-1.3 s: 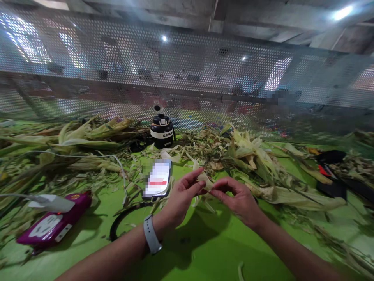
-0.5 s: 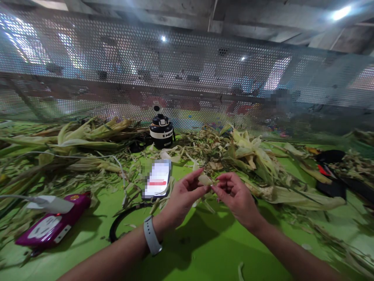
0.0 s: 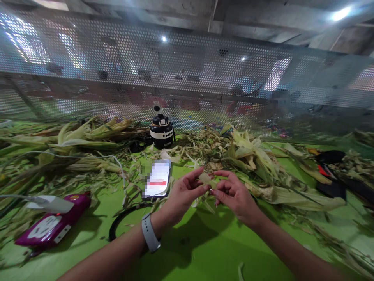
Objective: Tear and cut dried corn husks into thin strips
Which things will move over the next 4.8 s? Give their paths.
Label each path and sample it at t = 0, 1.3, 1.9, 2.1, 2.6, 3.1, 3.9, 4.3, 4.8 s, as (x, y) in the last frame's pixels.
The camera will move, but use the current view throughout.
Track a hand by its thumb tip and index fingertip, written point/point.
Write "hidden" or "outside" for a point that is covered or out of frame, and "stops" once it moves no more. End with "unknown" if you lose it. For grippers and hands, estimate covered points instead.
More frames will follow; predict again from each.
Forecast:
small pale corn husk piece: (206, 180) (212, 187) (211, 188) (211, 188) (209, 183) (210, 184) (213, 185) (213, 188) (213, 184)
left hand: (211, 188)/(206, 167) (214, 198)/(214, 178) (214, 198)/(214, 178) (215, 198)/(214, 179) (214, 196)/(210, 172) (216, 196)/(210, 171) (220, 203)/(214, 176) (221, 204)/(212, 194) (220, 203)/(215, 197)
right hand: (211, 191)/(213, 176) (221, 203)/(215, 200) (221, 204)/(215, 202) (222, 203)/(216, 203) (219, 192)/(218, 194) (218, 192)/(218, 181) (218, 193)/(220, 185) (217, 196)/(218, 187) (219, 193)/(219, 186)

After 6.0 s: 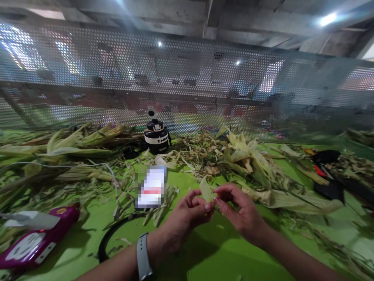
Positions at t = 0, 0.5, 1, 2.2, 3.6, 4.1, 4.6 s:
left hand: (212, 206)/(205, 196) (212, 203)/(209, 204) (213, 206)/(210, 206) (212, 202)/(209, 203) (214, 205)/(214, 209) (211, 203)/(210, 203) (206, 201)/(208, 203)
right hand: (218, 202)/(214, 196) (222, 195)/(220, 190) (216, 202)/(216, 202) (219, 200)/(218, 198) (214, 202)/(217, 206) (215, 197)/(214, 196) (218, 201)/(212, 202)

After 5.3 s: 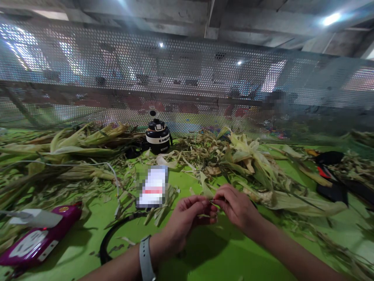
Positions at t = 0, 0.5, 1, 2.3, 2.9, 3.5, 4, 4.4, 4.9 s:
small pale corn husk piece: (206, 190) (204, 190) (204, 188) (204, 188) (200, 188) (204, 189) (212, 190) (209, 185) (209, 183)
left hand: (211, 202)/(212, 203) (215, 206)/(216, 210) (208, 200)/(208, 204) (217, 206)/(220, 210) (213, 202)/(212, 201) (214, 202)/(210, 199) (214, 204)/(208, 199) (215, 204)/(207, 202) (208, 201)/(205, 200)

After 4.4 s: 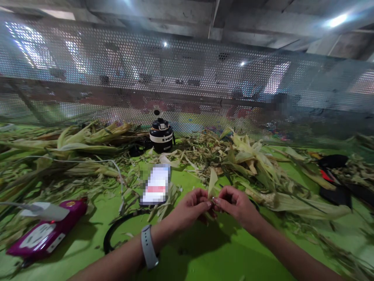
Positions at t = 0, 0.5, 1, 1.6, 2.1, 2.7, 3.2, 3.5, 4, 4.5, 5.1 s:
small pale corn husk piece: (212, 185) (212, 183) (212, 183) (214, 185) (212, 183) (215, 189) (214, 188) (217, 195) (212, 191) (212, 192) (216, 193)
left hand: (218, 203)/(210, 202) (211, 200)/(208, 199) (213, 200)/(209, 202) (216, 202)/(212, 201) (211, 200)/(209, 199) (218, 204)/(216, 206) (215, 202)/(212, 202) (215, 205)/(215, 206) (215, 201)/(214, 200) (213, 202)/(210, 203) (218, 204)/(218, 209)
right hand: (214, 199)/(220, 203) (220, 201)/(217, 199) (217, 202)/(213, 202) (219, 200)/(216, 191) (217, 201)/(212, 201) (219, 201)/(218, 194) (217, 200)/(217, 203) (216, 201)/(217, 202) (220, 196)/(219, 189) (217, 200)/(218, 203) (218, 200)/(218, 194)

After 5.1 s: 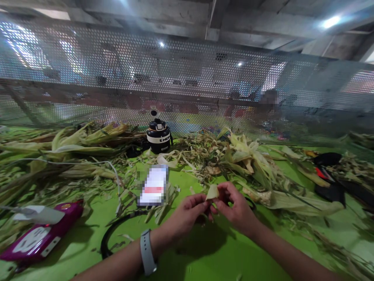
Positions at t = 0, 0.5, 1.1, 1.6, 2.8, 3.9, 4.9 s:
small pale corn husk piece: (213, 193) (208, 190) (213, 192) (206, 189) (208, 190) stops
left hand: (215, 203)/(215, 208) (211, 200)/(209, 202) (214, 203)/(212, 205) (210, 200)/(207, 198) stops

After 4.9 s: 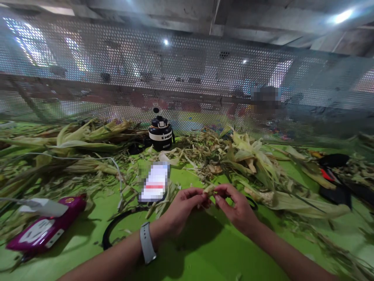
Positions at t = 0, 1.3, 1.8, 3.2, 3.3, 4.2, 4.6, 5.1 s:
left hand: (211, 197)/(209, 199) (208, 198)/(209, 198) (208, 197)/(208, 200) (213, 200)/(212, 204) (215, 201)/(214, 205) (214, 200)/(215, 205) (211, 199)/(211, 209) (204, 190)/(204, 201)
right hand: (217, 197)/(213, 194) (215, 200)/(212, 197) (215, 200)/(212, 200) (215, 198)/(213, 199) (214, 198)/(212, 199) (215, 197)/(214, 199) (214, 198)/(213, 201) (218, 188)/(219, 197)

